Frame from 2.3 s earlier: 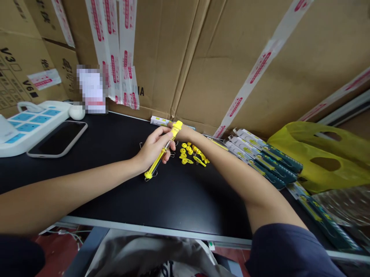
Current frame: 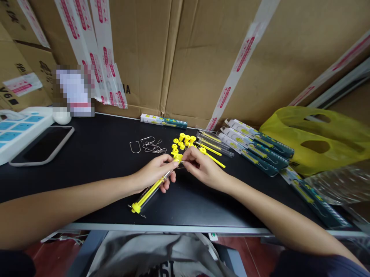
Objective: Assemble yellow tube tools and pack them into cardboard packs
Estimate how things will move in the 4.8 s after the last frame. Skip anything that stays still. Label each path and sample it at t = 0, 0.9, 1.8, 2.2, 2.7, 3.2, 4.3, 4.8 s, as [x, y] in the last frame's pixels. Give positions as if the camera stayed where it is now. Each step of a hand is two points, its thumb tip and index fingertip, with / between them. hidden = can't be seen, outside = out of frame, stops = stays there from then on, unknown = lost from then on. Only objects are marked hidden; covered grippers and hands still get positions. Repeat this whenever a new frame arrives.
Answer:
metal wire hanging loop: [183, 165] [185, 168] [183, 172] [188, 159] [189, 157] stops
left hand: [183, 162]/[176, 167] [179, 165]/[175, 171] [183, 167]/[177, 172] [179, 159]/[174, 167] [178, 156]/[174, 165] [181, 157]/[176, 169] [179, 159]/[173, 173] [178, 158]/[174, 161]
right hand: [185, 164]/[184, 164] [183, 162]/[184, 165] [187, 170]/[183, 172] [179, 162]/[188, 156] [178, 162]/[183, 171] [180, 162]/[187, 169] [182, 164]/[188, 171] [187, 159]/[190, 165]

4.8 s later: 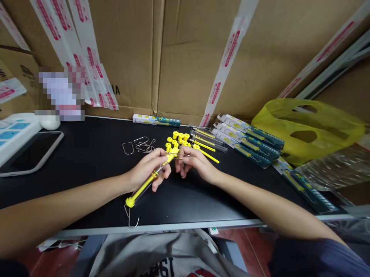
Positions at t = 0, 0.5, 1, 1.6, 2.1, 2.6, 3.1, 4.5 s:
yellow and clear tube spring scale: [153, 177] [153, 174] [153, 177] [155, 177] [155, 176] [180, 151] [183, 151] [191, 145]
metal wire hanging loop: [183, 157] [183, 163] [182, 170] [178, 174] [176, 170] [189, 140] hidden [201, 138]
left hand: [170, 157]/[166, 160] [174, 163]/[167, 157] [174, 164]/[168, 163] [176, 165]/[168, 166] [176, 165]/[166, 164] [177, 163]/[177, 166] [179, 170]/[178, 167] [167, 174]/[175, 152]
right hand: [179, 157]/[182, 163] [175, 163]/[172, 164] [178, 164]/[173, 158] [181, 167]/[176, 159] [175, 170]/[172, 160] [193, 135]/[185, 131] [191, 136]/[180, 136] [203, 131]/[192, 131]

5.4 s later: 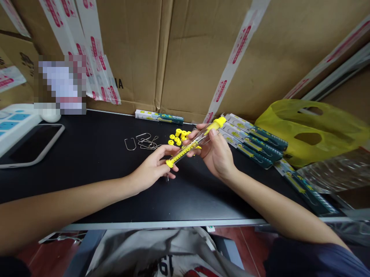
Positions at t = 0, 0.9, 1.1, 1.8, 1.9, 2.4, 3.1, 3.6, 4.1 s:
yellow and clear tube spring scale: [195, 142] [193, 143] [194, 142] [192, 147] [193, 146] [197, 140] [193, 142] [183, 158] [167, 148]
left hand: [174, 169]/[180, 152] [166, 168]/[177, 159] [165, 168]/[177, 157] [166, 175]/[182, 156] [165, 173]/[182, 156] [167, 168]/[178, 154] [175, 167]/[176, 158] [179, 171]/[182, 158] [171, 156]/[170, 151]
right hand: [211, 129]/[201, 128] [210, 128]/[198, 128] [210, 127]/[199, 128] [205, 136]/[194, 134] [207, 136]/[196, 133] [216, 123]/[204, 124] [209, 124]/[201, 127] [193, 144]/[184, 141] [225, 116]/[230, 105]

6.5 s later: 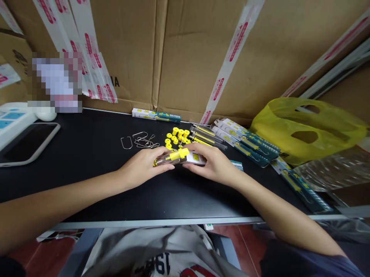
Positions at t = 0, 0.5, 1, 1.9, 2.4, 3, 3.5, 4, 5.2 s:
yellow and clear tube spring scale: [162, 160] [161, 166] [163, 176] [182, 141] [179, 157] [179, 160] [178, 162] [181, 159] hidden
long white and teal cardboard pack: [213, 162] [216, 164] [214, 165] [228, 153] [213, 161] [210, 170] [212, 168] [214, 165] [209, 171]
left hand: [175, 166]/[170, 161] [169, 172]/[170, 163] [173, 181]/[167, 173] [158, 134]/[157, 133] [170, 155]/[169, 153] [172, 169]/[175, 166] [164, 162]/[171, 162] [170, 169]/[171, 166] [176, 188]/[178, 154]
right hand: [185, 166]/[181, 153] [183, 171]/[177, 160] [180, 170]/[173, 167] [197, 149]/[190, 139] [185, 165]/[179, 150] [179, 172]/[177, 156] [181, 169]/[180, 153] [183, 165]/[183, 150] [174, 185]/[175, 147]

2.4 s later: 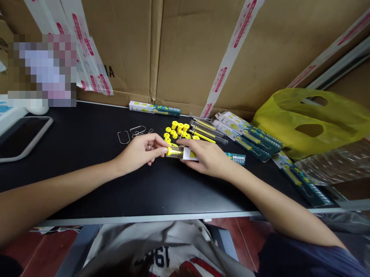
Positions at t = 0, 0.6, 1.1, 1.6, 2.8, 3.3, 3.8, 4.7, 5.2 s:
long white and teal cardboard pack: [214, 156] [210, 165] [212, 163] [214, 160] [209, 166] [210, 166] [208, 164] [189, 149] [189, 149]
left hand: [169, 150]/[167, 148] [171, 164]/[173, 161] [162, 158]/[169, 157] [168, 164]/[170, 161] [175, 184]/[177, 149] [172, 175]/[175, 160] [170, 168]/[175, 158] [160, 144]/[164, 139] [159, 147]/[161, 145]
right hand: [184, 160]/[178, 145] [177, 167]/[175, 151] [179, 164]/[179, 148] [182, 160]/[182, 144] [173, 181]/[173, 142] [173, 174]/[172, 141] [175, 173]/[169, 147] [182, 157]/[182, 144] [182, 157]/[181, 143]

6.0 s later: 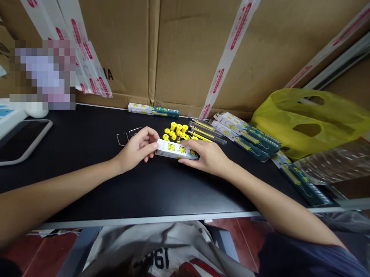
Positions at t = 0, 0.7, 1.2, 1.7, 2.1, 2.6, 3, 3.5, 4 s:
long white and teal cardboard pack: [186, 152] [186, 153] [193, 155] [191, 157] [173, 134] [173, 125] [175, 123] [171, 125] [174, 132]
left hand: [159, 145]/[156, 141] [159, 146]/[153, 151] [162, 151]/[156, 156] [166, 151]/[149, 151] [146, 126]/[134, 132] [136, 120]/[135, 123] [138, 115]/[139, 119] [136, 119]/[139, 128] [141, 124]/[140, 132]
right hand: [179, 161]/[179, 146] [179, 162]/[179, 147] [179, 163]/[179, 150] [177, 165]/[177, 150] [189, 147]/[199, 135] [199, 134]/[204, 119] [200, 134]/[199, 121] [215, 123]/[199, 118] [203, 130]/[204, 109]

